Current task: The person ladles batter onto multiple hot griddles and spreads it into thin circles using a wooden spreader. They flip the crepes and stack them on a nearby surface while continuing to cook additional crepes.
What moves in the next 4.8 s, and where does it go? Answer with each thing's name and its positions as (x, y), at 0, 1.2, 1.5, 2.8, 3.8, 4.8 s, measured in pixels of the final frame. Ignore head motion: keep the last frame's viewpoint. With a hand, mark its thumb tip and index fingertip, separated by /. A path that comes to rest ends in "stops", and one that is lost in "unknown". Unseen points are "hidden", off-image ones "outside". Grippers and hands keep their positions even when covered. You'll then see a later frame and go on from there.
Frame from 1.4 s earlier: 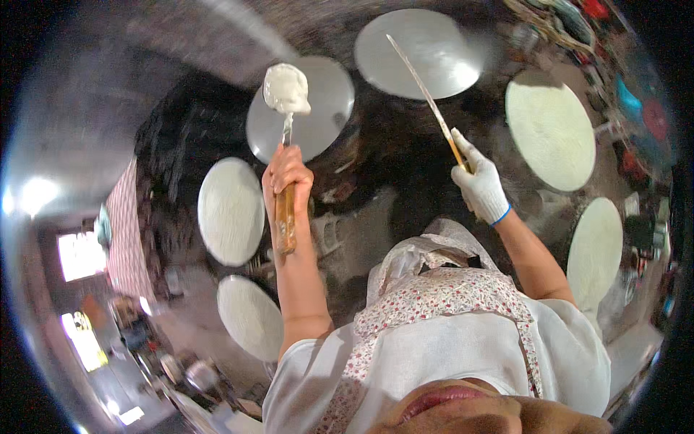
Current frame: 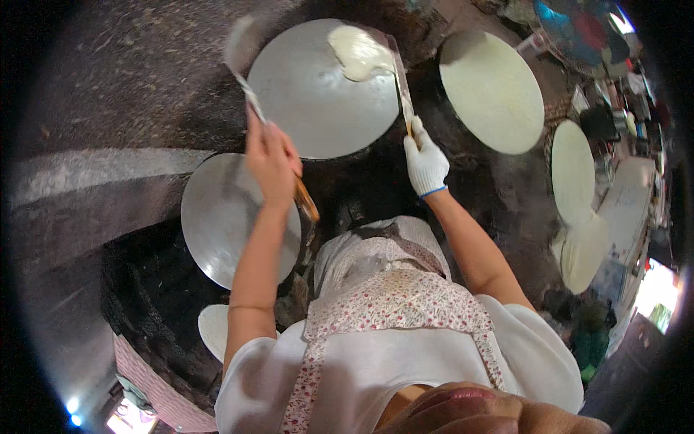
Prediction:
metal ladle with wooden handle: (258, 113) (255, 209) (262, 210) (307, 227) (264, 169) (207, 295)
long flat spreader with wooden handle: (404, 95) (339, 75) (331, 80) (332, 54) (337, 99) (260, 165)
left hand: (273, 123)/(261, 101) (274, 221)/(281, 209) (282, 224)/(289, 210) (337, 229)/(336, 219) (279, 176)/(260, 170) (250, 298)/(212, 278)
right hand: (398, 131)/(404, 111) (357, 97)/(357, 82) (353, 99)/(351, 83) (354, 75)/(349, 69) (366, 87)/(350, 81) (285, 187)/(272, 163)

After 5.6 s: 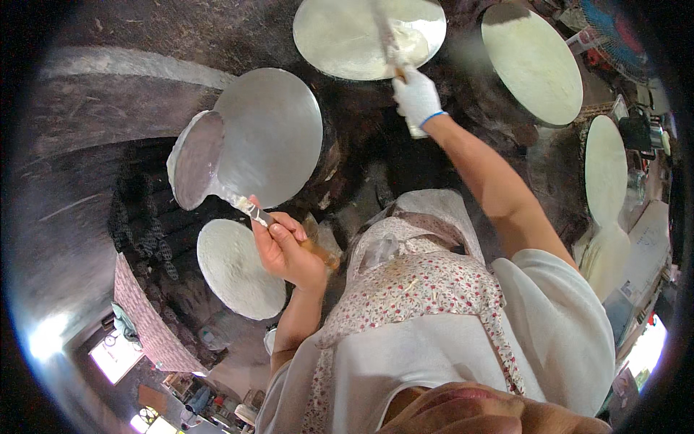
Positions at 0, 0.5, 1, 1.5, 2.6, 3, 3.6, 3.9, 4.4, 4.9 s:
metal ladle with wooden handle: (248, 207) (265, 170) (291, 149) (312, 123) (370, 79) (307, 127) (260, 161) (290, 125) (234, 145) (253, 222)
long flat spreader with wooden handle: (391, 54) (394, 66) (396, 99) (445, 51) (403, 49) (428, 68) (388, 94) (351, 105) (306, 117) (291, 123)
left hand: (272, 221)/(251, 197) (291, 188)/(266, 161) (320, 164)/(296, 139) (338, 144)/(315, 119) (363, 87)/(374, 79) (300, 154)/(317, 125) (254, 168)/(260, 152) (291, 125)/(287, 117) (247, 154)/(232, 144) (270, 234)/(253, 220)
right hand: (393, 77)/(391, 72) (406, 95)/(403, 83) (422, 112)/(412, 92) (445, 85)/(445, 72) (441, 79)/(432, 65) (452, 101)/(448, 87) (413, 132)/(409, 113) (378, 150)/(372, 120) (330, 153)/(330, 133) (312, 140)/(311, 123)

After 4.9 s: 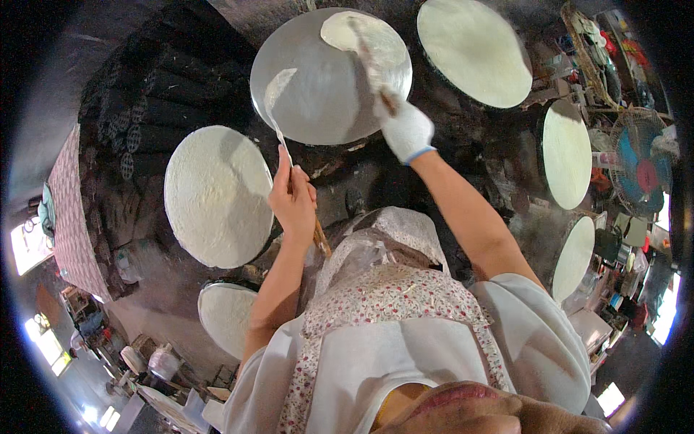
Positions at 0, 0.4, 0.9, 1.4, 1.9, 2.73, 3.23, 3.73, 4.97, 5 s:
metal ladle with wooden handle: (284, 146) (279, 169) (277, 178) (277, 188) (304, 202) (342, 197) (346, 204) (341, 203) (336, 190) (322, 192)
long flat spreader with wooden handle: (375, 78) (394, 72) (362, 68) (345, 67) (366, 52) (315, 77) (328, 91) (328, 51) (394, 84) (388, 82)
left hand: (297, 169)/(284, 145) (296, 197)/(283, 171) (294, 210)/(281, 182) (296, 221)/(279, 195) (326, 226)/(303, 203) (366, 216)/(341, 199) (373, 221)/(346, 209) (371, 224)/(344, 209) (356, 217)/(332, 197) (351, 226)/(321, 206)
right hand: (387, 105)/(391, 91) (392, 94)/(394, 80) (372, 94)/(373, 85) (356, 85)/(357, 73) (372, 79)/(369, 70) (349, 91)/(338, 87) (372, 96)/(355, 86) (352, 70)/(346, 64) (434, 107)/(419, 88) (431, 109)/(416, 88)

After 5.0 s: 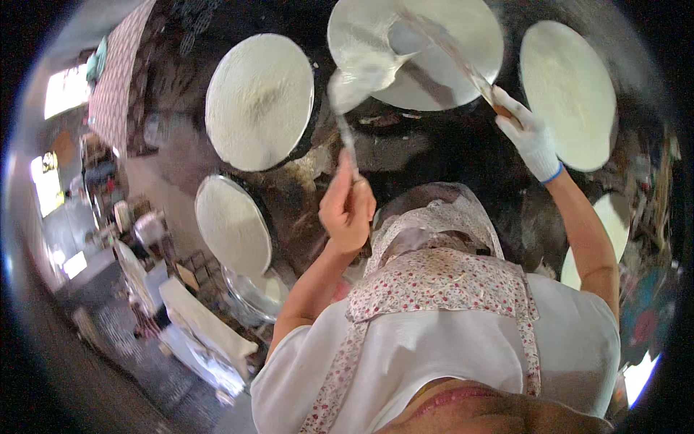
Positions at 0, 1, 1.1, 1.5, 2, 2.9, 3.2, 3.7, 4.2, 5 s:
metal ladle with wooden handle: (347, 139) (263, 209) (269, 209) (287, 210) (323, 221) (353, 222) (362, 214) (327, 211) (304, 207) (319, 216)
long flat spreader with wooden handle: (468, 71) (396, 83) (416, 91) (435, 104) (433, 109) (487, 85) (481, 105) (491, 80) (438, 77) (458, 54)
left hand: (358, 183)/(340, 151) (275, 232)/(284, 214) (279, 231)/(288, 216) (295, 232)/(304, 218) (333, 240)/(341, 225) (366, 241)/(372, 226) (372, 235)/(379, 220) (336, 230)/(346, 219) (313, 229)/(322, 219) (329, 239)/(339, 227)
right hand: (497, 120)/(493, 91) (392, 114)/(393, 105) (402, 122)/(405, 110) (424, 138)/(424, 129) (449, 144)/(446, 129) (482, 123)/(476, 110) (480, 146)/(484, 128) (479, 111)/(480, 99) (446, 117)/(453, 105) (457, 87)/(462, 84)

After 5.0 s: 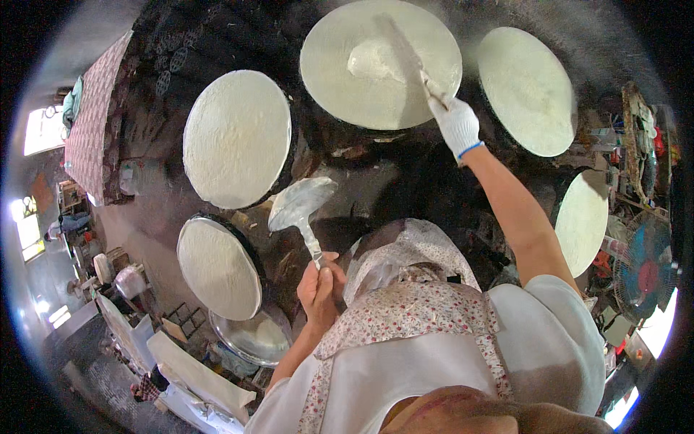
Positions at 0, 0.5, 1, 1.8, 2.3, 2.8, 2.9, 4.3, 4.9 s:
metal ladle with wooden handle: (312, 246) (303, 139) (342, 137) (294, 181) (276, 312) (266, 340) (267, 340) (281, 328) (296, 333)
long flat spreader with wooden handle: (421, 74) (396, 99) (393, 106) (390, 130) (404, 113) (397, 178) (394, 169) (406, 180) (404, 174)
left hand: (326, 267)/(333, 255) (302, 145)/(312, 127) (341, 128)/(347, 128) (283, 198)/(299, 168) (266, 314)/(273, 288) (263, 353)/(266, 328) (266, 354)/(270, 330) (278, 342)/(284, 317) (290, 341)/(296, 320)
right hand: (424, 105)/(427, 101) (418, 126)/(416, 115) (420, 134)/(415, 123) (424, 164)/(416, 146) (419, 150)/(415, 126) (416, 175)/(417, 169) (413, 161)/(413, 155) (430, 169)/(426, 164) (421, 159)/(418, 152)

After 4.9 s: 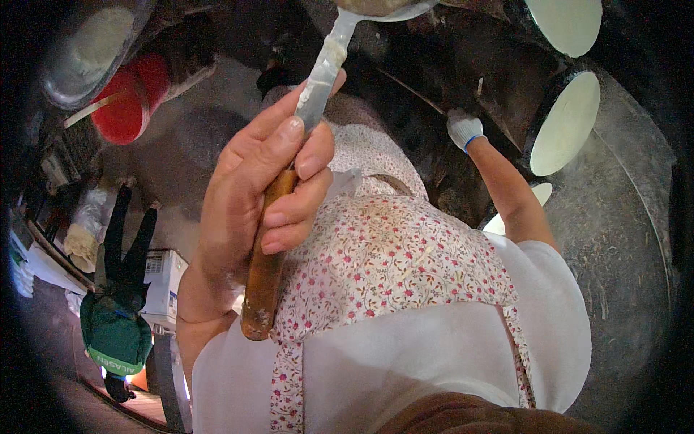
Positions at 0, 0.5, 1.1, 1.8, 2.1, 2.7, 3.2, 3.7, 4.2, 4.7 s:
metal ladle with wooden handle: (312, 103) (317, 101) (279, 121) (89, 185) (84, 181) (71, 153) (129, 74) (235, 34) (207, 59) (213, 44)
long flat spreader with wooden handle: (425, 100) (413, 65) (411, 66) outside outside outside outside outside outside outside
left hand: (295, 109)/(333, 77) (286, 133)/(316, 97) (241, 165)/(295, 109) (81, 205)/(94, 162) (76, 203)/(87, 162) (65, 176)/(80, 132) (103, 120)/(146, 61) (190, 90)/(245, 32) (175, 142)/(221, 58) (175, 117)/(217, 41)
right hand: (450, 120)/(453, 115) (446, 90)/(444, 90) (432, 94)/(431, 86) outside outside unknown

